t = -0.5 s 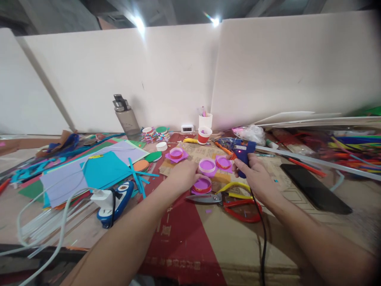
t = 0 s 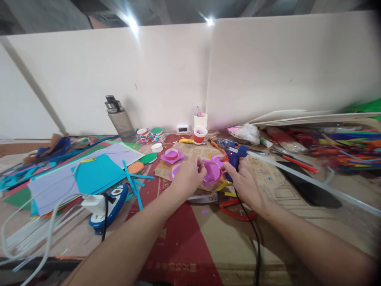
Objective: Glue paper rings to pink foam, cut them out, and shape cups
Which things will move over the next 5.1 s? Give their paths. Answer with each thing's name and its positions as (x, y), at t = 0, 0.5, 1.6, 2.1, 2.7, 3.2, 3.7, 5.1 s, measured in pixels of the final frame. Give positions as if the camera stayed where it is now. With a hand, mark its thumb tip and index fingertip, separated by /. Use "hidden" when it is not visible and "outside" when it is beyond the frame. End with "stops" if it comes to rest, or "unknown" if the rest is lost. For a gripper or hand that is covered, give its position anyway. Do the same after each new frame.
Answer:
blue hot glue gun with glue stick: (233, 152) (236, 150) (224, 159) (222, 161) (224, 159) (222, 162) (225, 159) (225, 164)
paper ring on pink foam: (211, 172) (218, 171) (200, 160) (201, 161) (203, 160) (203, 159) (203, 160) (198, 157)
left hand: (201, 168)/(202, 167) (211, 160)/(217, 163) (193, 153)/(198, 154) (195, 153)/(200, 155) (197, 154)/(201, 152) (197, 154)/(201, 154) (198, 154)/(202, 152) (198, 153)/(198, 146)
right hand: (225, 162)/(226, 157) (225, 161)/(226, 153) (222, 170)/(218, 161) (220, 171)/(218, 162) (222, 169)/(219, 159) (220, 173)/(217, 165) (222, 170)/(220, 160) (223, 174)/(221, 170)

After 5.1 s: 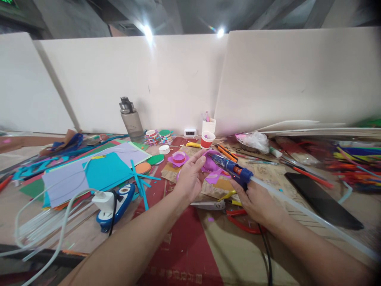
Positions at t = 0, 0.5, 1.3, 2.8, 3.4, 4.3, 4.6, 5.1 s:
left hand: (208, 157)/(208, 150) (206, 158)/(201, 150) (207, 158)/(200, 152) (212, 162)/(207, 152) (210, 157)/(206, 150) (210, 160)/(201, 151) stops
right hand: (232, 180)/(229, 177) (232, 180)/(229, 173) (234, 178)/(232, 174) (233, 181)/(230, 168) (232, 181)/(230, 168) (232, 179)/(230, 167) (232, 183)/(231, 168) (234, 180)/(233, 166)

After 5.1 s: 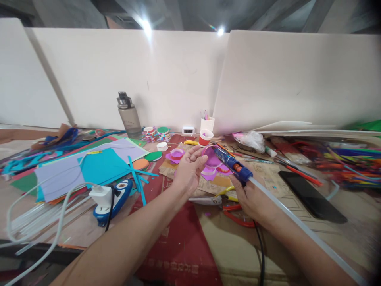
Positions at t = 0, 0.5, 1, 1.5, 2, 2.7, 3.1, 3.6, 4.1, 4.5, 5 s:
left hand: (209, 157)/(200, 147) (209, 157)/(201, 148) (205, 155)/(198, 149) (206, 157)/(201, 150) (210, 157)/(211, 153) (211, 155)/(210, 153) (212, 157)/(208, 155) (212, 157)/(208, 155) (211, 157)/(208, 153) stops

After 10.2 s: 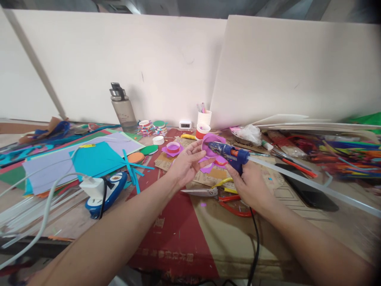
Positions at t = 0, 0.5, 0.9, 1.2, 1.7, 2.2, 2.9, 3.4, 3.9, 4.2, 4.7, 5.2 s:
blue hot glue gun with glue stick: (232, 154) (231, 155) (232, 153) (231, 155) (235, 153) (231, 152) (226, 157) (228, 161) (233, 166) (229, 165) (230, 165) (228, 161)
paper ring on pink foam: (213, 145) (209, 144) (210, 145) (211, 144) (211, 146) (209, 146) (206, 163) (210, 175) stops
left hand: (208, 153)/(205, 142) (202, 146)/(201, 143) (205, 149)/(204, 143) (206, 150)/(203, 143) (208, 154)/(203, 145) (206, 152)/(201, 144) (206, 159)/(200, 153) (209, 167)/(202, 163) (253, 148)/(265, 150) (248, 148)/(253, 152) (246, 150)/(252, 150) (201, 162)/(199, 168)
right hand: (228, 165)/(224, 155) (226, 165)/(222, 157) (227, 165)/(224, 157) (225, 166)/(222, 157) (229, 163)/(227, 160) (226, 163)/(224, 154) (225, 166)/(223, 159) (230, 170)/(229, 170) (229, 172)/(227, 169) (230, 173)/(231, 173) (229, 171)/(230, 170) (229, 170)/(229, 168)

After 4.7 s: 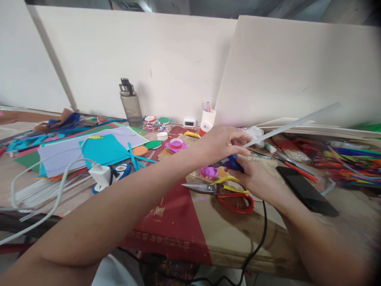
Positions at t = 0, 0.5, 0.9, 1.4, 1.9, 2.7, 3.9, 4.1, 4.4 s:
blue hot glue gun with glue stick: (230, 162) (228, 159) (227, 160) (227, 159) (229, 154) (231, 151) (237, 149) stops
paper ring on pink foam: (210, 172) (210, 172) (210, 172) (213, 173) (209, 160) (211, 149) stops
left hand: (247, 148)/(252, 148) (202, 159)/(200, 165) (206, 166)/(206, 168) (209, 167)/(206, 166) (205, 154)/(206, 156) (205, 150)/(208, 146) (209, 153)/(208, 145) stops
right hand: (229, 168)/(230, 168) (229, 167)/(230, 166) (228, 167)/(226, 165) (228, 168)/(228, 168) (226, 163)/(225, 158) (228, 161)/(225, 152) (231, 160)/(229, 150) stops

